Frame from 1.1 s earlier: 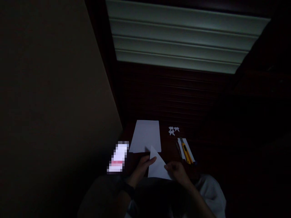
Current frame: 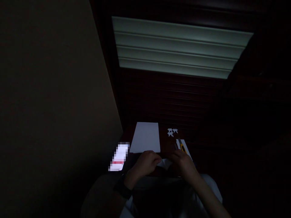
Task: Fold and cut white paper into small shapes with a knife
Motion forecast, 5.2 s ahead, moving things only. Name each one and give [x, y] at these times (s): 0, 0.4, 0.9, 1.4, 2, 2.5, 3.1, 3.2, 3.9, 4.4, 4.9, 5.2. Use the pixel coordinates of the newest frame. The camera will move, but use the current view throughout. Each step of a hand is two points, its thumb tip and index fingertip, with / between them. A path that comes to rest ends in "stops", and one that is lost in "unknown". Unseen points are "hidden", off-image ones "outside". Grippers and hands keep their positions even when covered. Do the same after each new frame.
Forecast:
left hand: [160, 160]/[163, 163] [152, 160]/[155, 161] [157, 156]/[161, 155] [161, 159]/[165, 161] [150, 156]/[153, 158] [163, 162]/[164, 166] [156, 156]/[157, 157] [156, 156]/[157, 157] [163, 172]/[158, 153] [153, 157]/[157, 157] [155, 163]/[157, 160] [156, 166]/[158, 162]
right hand: [175, 161]/[170, 160] [181, 158]/[174, 158] [178, 160]/[172, 159] [175, 161]/[168, 159] [178, 158]/[173, 159] [173, 162]/[171, 163] [175, 155]/[172, 153] [173, 155]/[168, 156] [168, 160]/[168, 162] [169, 163]/[167, 161] [167, 167]/[164, 163] [168, 167]/[165, 163]

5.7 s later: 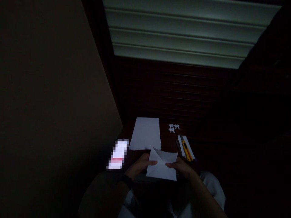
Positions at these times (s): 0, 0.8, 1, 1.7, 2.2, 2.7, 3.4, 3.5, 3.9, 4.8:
creased white paper square: [162, 164] [163, 162] [162, 164] [160, 159] [161, 163] [160, 168] [161, 171] [162, 171] [162, 173] [164, 175]
left hand: [157, 163]/[159, 161] [153, 155]/[153, 155] [153, 156]/[153, 157] [155, 155]/[152, 156] [158, 158]/[157, 151] [156, 152]/[156, 151] [161, 154]/[159, 149] [160, 153]/[158, 148] [162, 154]/[159, 150] [163, 155]/[162, 151]
right hand: [169, 165]/[165, 158] [168, 165]/[165, 159] [169, 168]/[164, 161] [170, 161]/[168, 154] [165, 159]/[165, 159] [164, 160]/[162, 164] [165, 161]/[163, 161] [166, 160]/[164, 161] [169, 155]/[168, 148] [169, 154]/[168, 153]

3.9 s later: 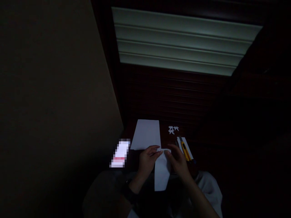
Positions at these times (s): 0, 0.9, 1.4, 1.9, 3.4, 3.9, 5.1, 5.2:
right hand: [168, 152]/[168, 146] [169, 151]/[168, 151] [168, 151]/[169, 149] [168, 151]/[169, 150] [171, 151]/[169, 155] [171, 151]/[171, 156] [168, 151]/[168, 156] [168, 150]/[168, 155]

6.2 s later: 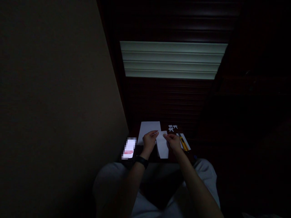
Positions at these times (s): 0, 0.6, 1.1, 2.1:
creased white paper square: [162, 144] [163, 145] [164, 146] [162, 154]
left hand: [158, 133]/[158, 132] [159, 131]/[159, 130] [159, 135]/[159, 133] [156, 142]/[156, 140]

